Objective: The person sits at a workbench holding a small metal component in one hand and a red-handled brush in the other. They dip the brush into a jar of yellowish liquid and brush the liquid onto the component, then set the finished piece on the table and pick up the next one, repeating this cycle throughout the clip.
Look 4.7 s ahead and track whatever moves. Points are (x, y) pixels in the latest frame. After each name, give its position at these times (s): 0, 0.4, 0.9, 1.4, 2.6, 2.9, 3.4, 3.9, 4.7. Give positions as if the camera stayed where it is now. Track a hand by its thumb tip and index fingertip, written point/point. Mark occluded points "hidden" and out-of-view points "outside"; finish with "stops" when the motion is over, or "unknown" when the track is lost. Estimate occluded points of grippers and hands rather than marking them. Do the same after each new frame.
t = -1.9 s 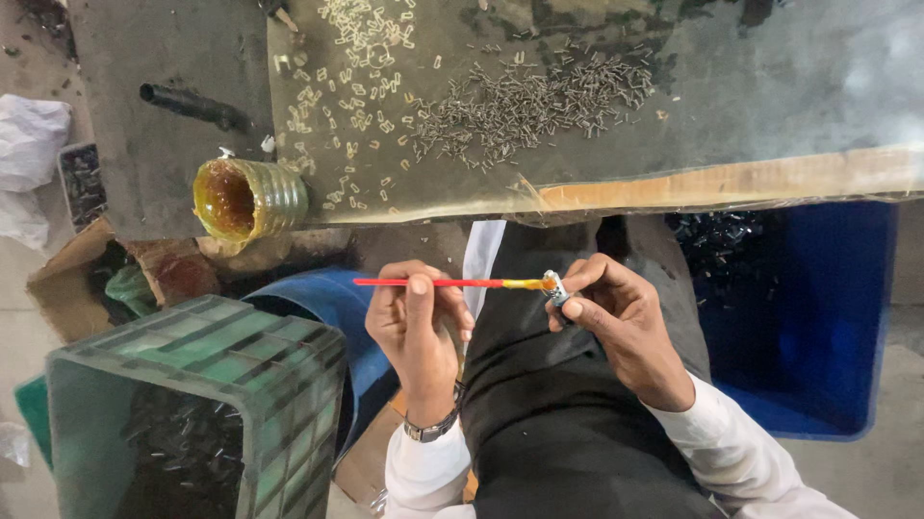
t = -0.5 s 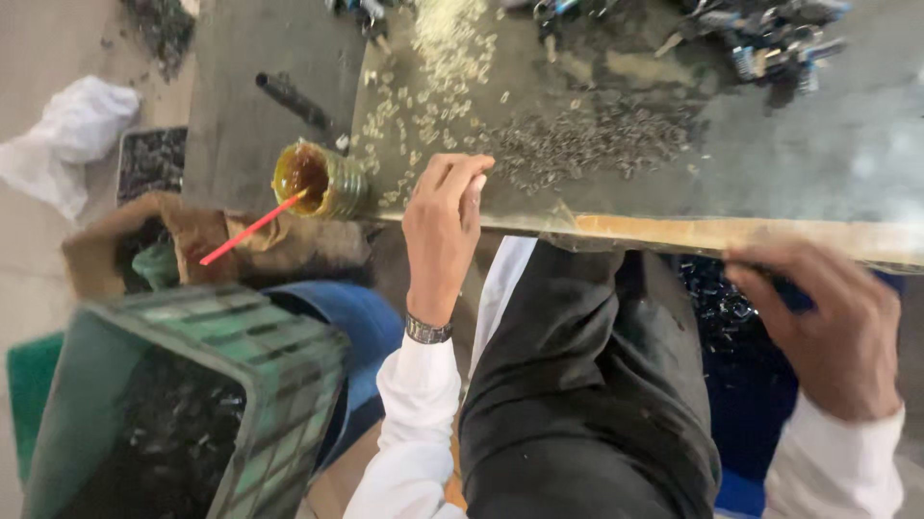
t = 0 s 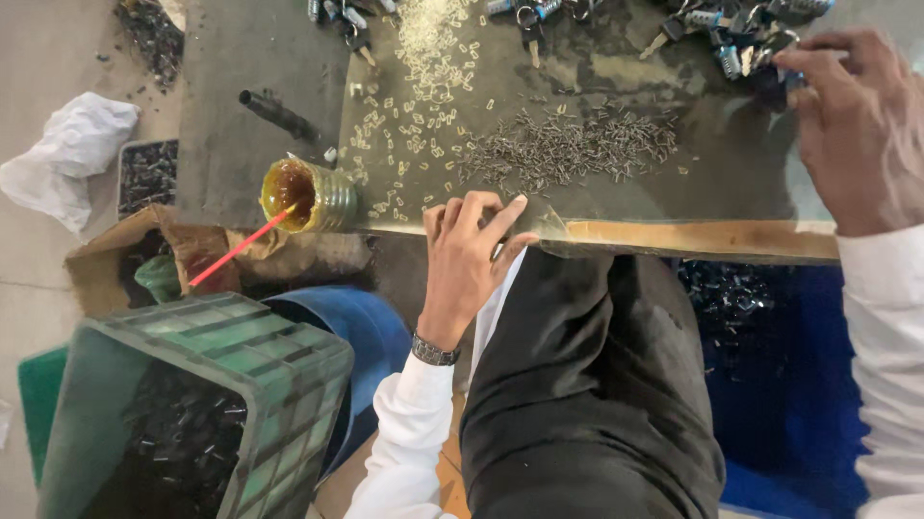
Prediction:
red-handled brush: (243, 245) (243, 245) (243, 245) (243, 245) (243, 245) (243, 245) (243, 245) (235, 263) (477, 291)
metal lock cylinder with keys: hidden (804, 133) outside (641, 297) (608, 309) (612, 311) (592, 321) (573, 310) (579, 308)
metal lock cylinder with keys: hidden (749, 119) (766, 133) stops
left hand: (533, 240)/(520, 203) (509, 245)/(504, 236) (498, 256)/(492, 243) (567, 299)/(571, 294) (595, 302)/(594, 290) (598, 308)/(594, 299) (324, 259)/(299, 247) (204, 282)/(217, 267) (423, 286)/(441, 286)
right hand: (814, 118)/(798, 89) (809, 154)/(825, 111) outside/(921, 80) (648, 305)/(639, 287) (625, 308)/(613, 314) (626, 317)/(618, 315) (597, 329)/(597, 324) (582, 322)/(575, 307) (589, 320)/(586, 308)

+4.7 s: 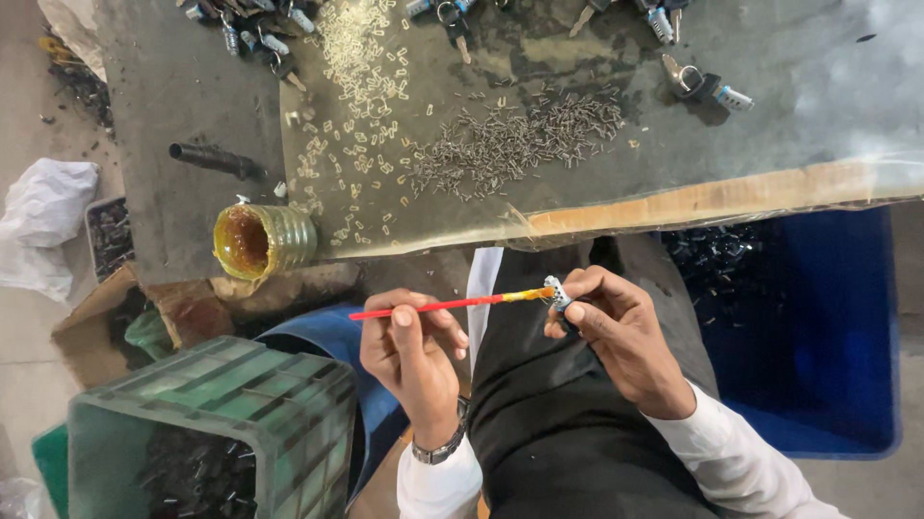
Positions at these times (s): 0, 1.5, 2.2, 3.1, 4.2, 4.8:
red-handled brush: (450, 304) (196, 301) stops
metal lock cylinder with keys: (710, 89) (708, 105) (649, 255) (594, 293) (573, 287) (559, 299)
left hand: (395, 310)/(416, 304) (538, 229)/(513, 189) (520, 281)/(518, 268) (579, 300)/(572, 289) (556, 297)/(552, 289) (542, 307)/(536, 295)
right hand: (571, 309)/(566, 297) (715, 132)/(733, 110) (651, 264)/(658, 241) (611, 307)/(603, 301) (589, 308)/(589, 289) (565, 321)/(572, 299)

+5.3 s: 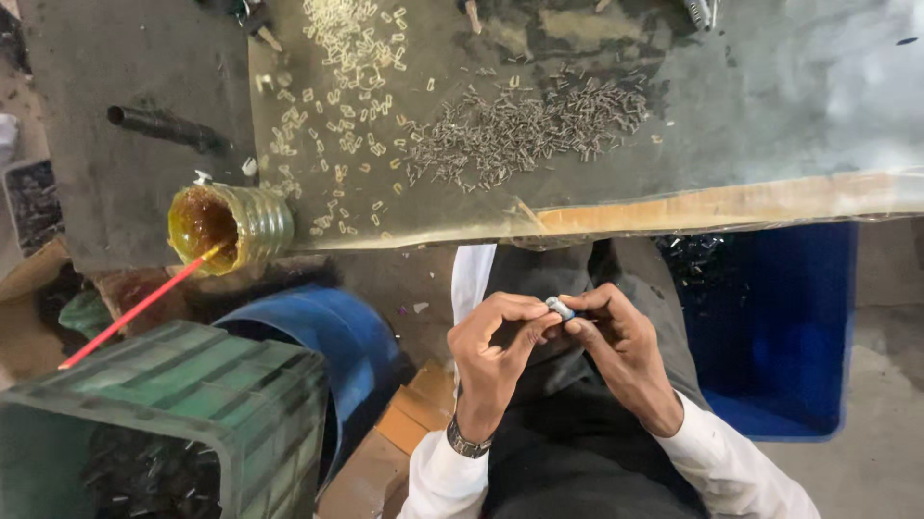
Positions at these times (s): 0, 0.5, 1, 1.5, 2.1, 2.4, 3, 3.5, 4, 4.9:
red-handled brush: (143, 304) (143, 304) (143, 304) (146, 322) (416, 342) (432, 351) (440, 339) (365, 341) (138, 296) (138, 296)
metal lock cylinder with keys: (562, 310) (567, 317) (557, 314) (550, 309) (539, 308) (542, 311) (545, 309) (566, 302) hidden hidden
left hand: (550, 312)/(540, 307) (555, 323)/(544, 300) (375, 295)/(355, 279) (145, 328)/(134, 317) (382, 352)/(394, 340) (403, 358)/(409, 345) (411, 350)/(418, 339) (337, 353)/(347, 342) (229, 305)/(201, 313) (562, 202)/(557, 162)
right hand: (573, 322)/(569, 306) (586, 325)/(581, 312) (565, 321)/(554, 310) (559, 319)/(554, 306) (558, 316)/(557, 313) (561, 320)/(562, 314) (560, 317)/(560, 313) (579, 312)/(579, 306) (747, 268)/(767, 239) (720, 62)/(736, 30)

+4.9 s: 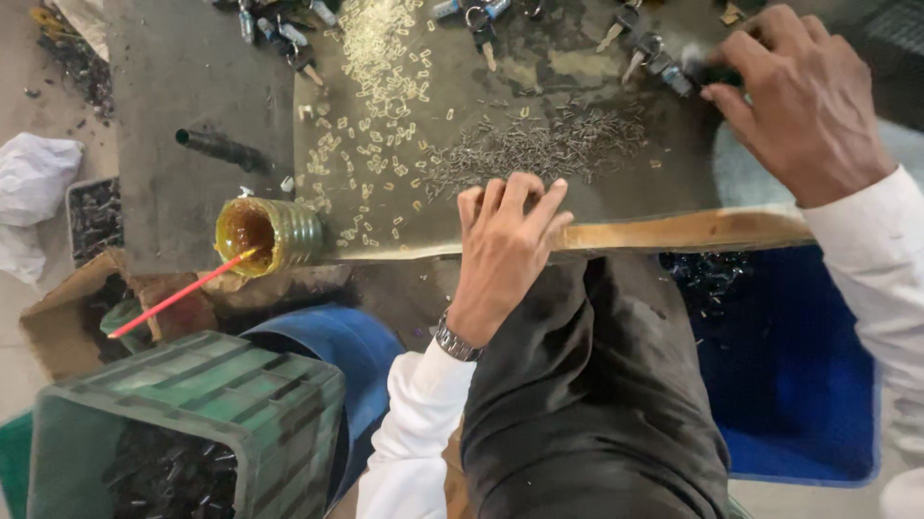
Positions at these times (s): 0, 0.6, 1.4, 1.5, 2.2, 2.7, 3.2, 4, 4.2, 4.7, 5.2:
metal lock cylinder with keys: (710, 74) (689, 106) (647, 288) (623, 292) (588, 309) (579, 320) (575, 319) (560, 334) (558, 332) (581, 323) (547, 334)
left hand: (569, 221)/(564, 185) (548, 262)/(546, 254) (551, 293)/(549, 284) (555, 300)/(555, 293) (570, 314)/(567, 302) (564, 320)/(559, 310) (556, 330)/(553, 322) (555, 321)/(550, 313) (554, 318)/(544, 312) (384, 317)/(384, 308) (164, 313)/(163, 301)
right hand: (719, 96)/(732, 68) (681, 135)/(696, 87) (643, 297)/(654, 276) (627, 302)/(630, 285) (596, 327)/(590, 311) (591, 331)/(588, 326) (583, 333)/(593, 324) (560, 338)/(559, 323) (561, 335)/(556, 324) (585, 337)/(575, 328) (559, 345)/(549, 333)

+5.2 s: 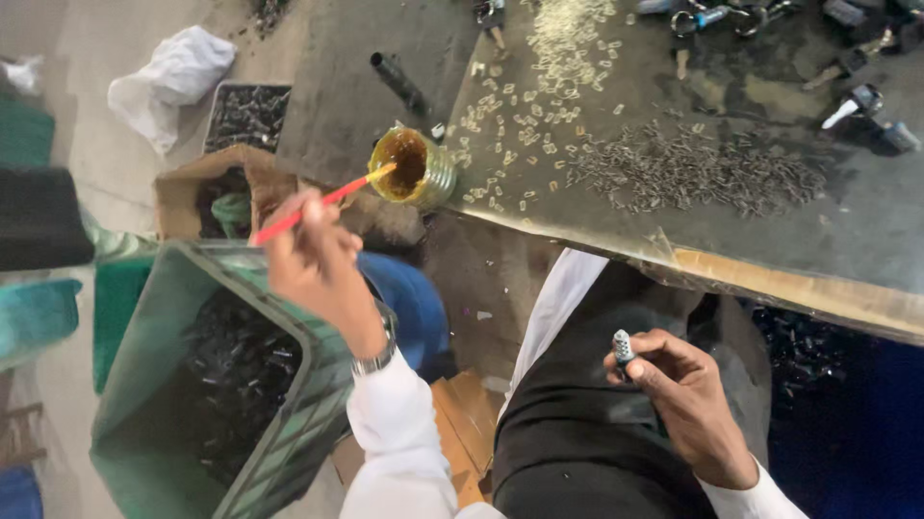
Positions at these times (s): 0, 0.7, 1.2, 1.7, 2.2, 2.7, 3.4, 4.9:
red-handled brush: (325, 202) (556, 308) (561, 318) (404, 271) (341, 201) stops
metal lock cylinder with keys: (624, 352) (645, 344) (650, 345) (736, 363) hidden hidden hidden hidden
metal lock cylinder with keys: (876, 123) (876, 123) (876, 123) (876, 123) (876, 123) (878, 150) (836, 346) (700, 372)
left hand: (311, 208)/(312, 198) (513, 296)/(520, 291) (524, 313)/(530, 301) (370, 282)/(380, 270) (532, 258)/(532, 248) (629, 240)/(643, 219) (641, 272)/(630, 226) (681, 372)/(678, 360)
right hand: (633, 366)/(626, 351) (653, 360)/(654, 349) (660, 362)/(659, 350) (750, 390)/(754, 373) (885, 371)/(892, 366) (876, 173)/(913, 157) (879, 360)/(807, 347) (701, 375)/(694, 364)

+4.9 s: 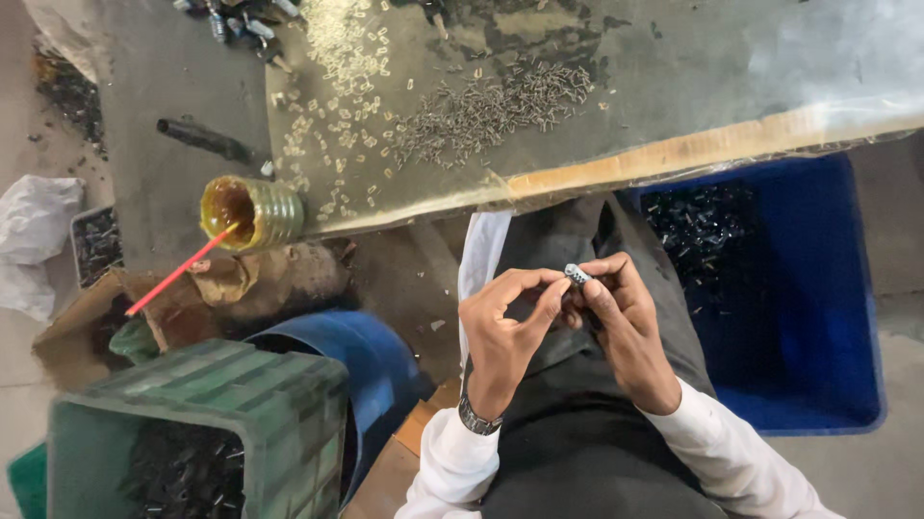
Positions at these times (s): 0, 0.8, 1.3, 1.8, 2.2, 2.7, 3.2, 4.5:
red-handled brush: (182, 270) (182, 270) (182, 270) (191, 270) (258, 274) (416, 240) (418, 241) (183, 271)
metal lock cylinder with keys: (577, 277) (573, 292) (559, 272) (479, 277) (469, 252) (544, 239) (539, 236) hidden
left hand: (561, 284)/(556, 276) (557, 299)/(560, 294) (524, 272)/(516, 274) (214, 284)/(197, 282) (243, 313)/(268, 304) (382, 263)/(399, 260) (389, 261)/(407, 256) (472, 179)/(474, 161)
right hand: (590, 281)/(584, 275) (585, 302)/(595, 290) (572, 286)/(576, 270) (493, 291)/(484, 279) (483, 260)/(484, 255) (557, 246)/(558, 246) (552, 242)/(552, 238) unknown

